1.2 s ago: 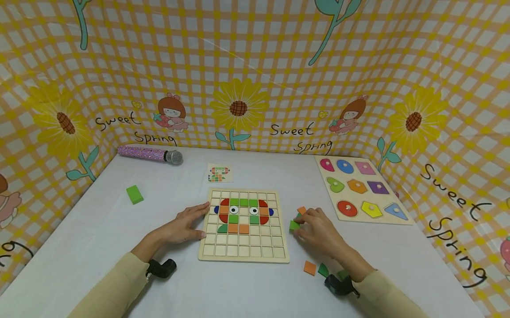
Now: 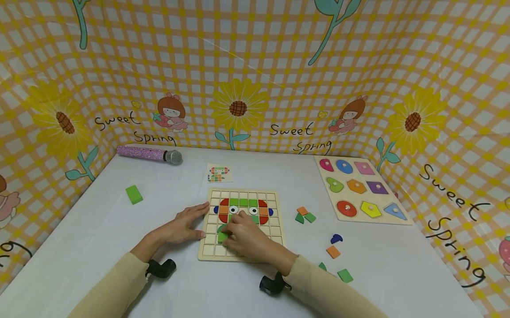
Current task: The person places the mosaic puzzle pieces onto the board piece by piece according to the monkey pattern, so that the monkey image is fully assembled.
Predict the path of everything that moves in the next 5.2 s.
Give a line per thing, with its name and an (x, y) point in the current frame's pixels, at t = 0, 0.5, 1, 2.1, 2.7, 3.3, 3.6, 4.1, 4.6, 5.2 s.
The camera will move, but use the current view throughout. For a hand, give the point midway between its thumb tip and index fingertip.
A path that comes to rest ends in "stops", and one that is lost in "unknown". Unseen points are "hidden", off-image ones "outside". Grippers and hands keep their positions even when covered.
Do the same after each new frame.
green square tile: (310, 217) (310, 217) (310, 217) (310, 217) (309, 216) (300, 215) (280, 222) (248, 235) (232, 238) (231, 238)
right hand: (236, 237) (234, 237) (242, 233) (316, 215) (321, 217) (310, 215) (291, 222) (260, 234) (245, 237) (244, 237)

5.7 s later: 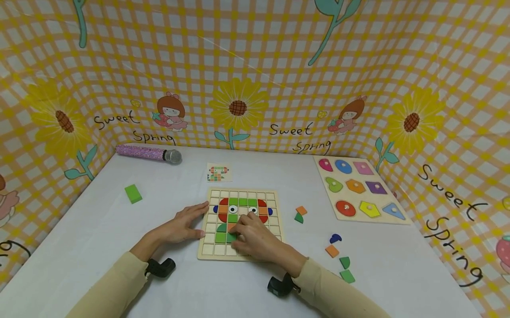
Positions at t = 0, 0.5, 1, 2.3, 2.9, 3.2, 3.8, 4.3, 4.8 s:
orange square tile: (331, 251) (331, 251) hidden (327, 248) (324, 241) (308, 235) (263, 231) (244, 236) (243, 238)
right hand: (245, 238) (254, 234) (298, 235) (340, 252) (331, 242) (316, 235) (273, 230) (254, 235) (253, 236)

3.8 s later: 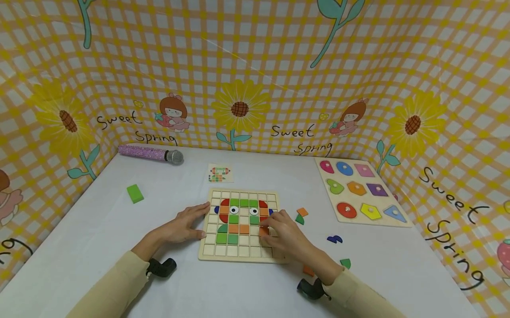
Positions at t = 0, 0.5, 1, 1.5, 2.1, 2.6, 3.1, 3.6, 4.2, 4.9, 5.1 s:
orange square tile: (264, 231) (246, 236) stops
dark green quarter-circle tile: (300, 220) (300, 220) (300, 220) (300, 220) (300, 220) (300, 219) (298, 218) (289, 222) (266, 237) (255, 239) (255, 239)
right hand: (274, 231) (256, 235) (254, 236) (272, 225) (312, 217) (316, 220) (311, 219) (302, 222) (278, 238) (267, 240) (266, 240)

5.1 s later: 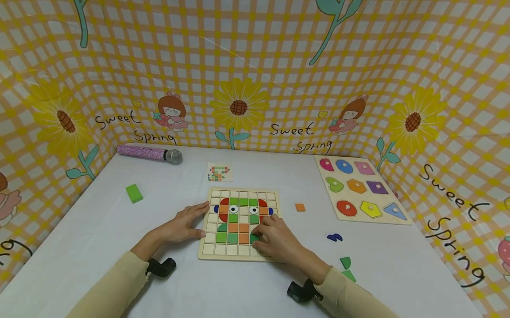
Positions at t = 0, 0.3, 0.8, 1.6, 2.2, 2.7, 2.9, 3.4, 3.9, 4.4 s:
orange square tile: (309, 267) (309, 267) (308, 265) (308, 262) (289, 256) (242, 248) (231, 248) (221, 248) stops
right hand: (266, 239) (274, 238) (306, 257) (320, 261) (302, 255) (257, 247) (247, 247) (236, 248) stops

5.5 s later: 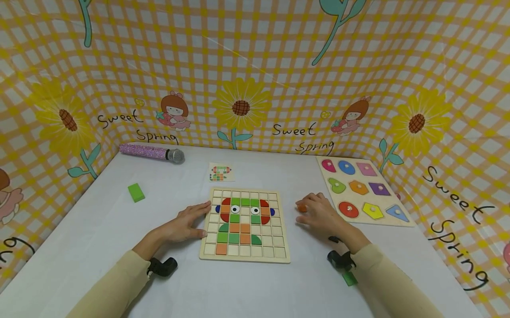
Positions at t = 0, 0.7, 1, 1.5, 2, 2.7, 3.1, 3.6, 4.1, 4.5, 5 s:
green square tile: (349, 278) (349, 278) (349, 278) (349, 278) (349, 278) (349, 278) (336, 271) (282, 252) (244, 249) (234, 249) (233, 249)
right hand: (308, 212) (318, 209) (319, 210) (323, 212) (349, 256) (356, 277) (345, 269) (294, 251) (256, 248) (247, 248) (246, 248)

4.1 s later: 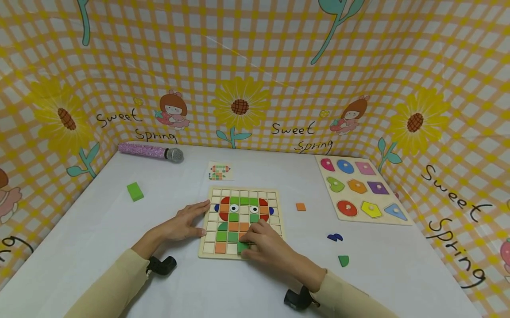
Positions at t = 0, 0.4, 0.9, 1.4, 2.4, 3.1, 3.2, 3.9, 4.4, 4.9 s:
green square tile: (242, 247) (233, 247) stops
orange square tile: (300, 207) (300, 207) (300, 207) (300, 207) (301, 207) (294, 210) (290, 213) (257, 241) (246, 248) (244, 248)
right hand: (255, 247) (245, 246) (245, 247) (277, 225) (315, 206) (310, 209) (306, 213) (275, 241) (263, 247) (261, 247)

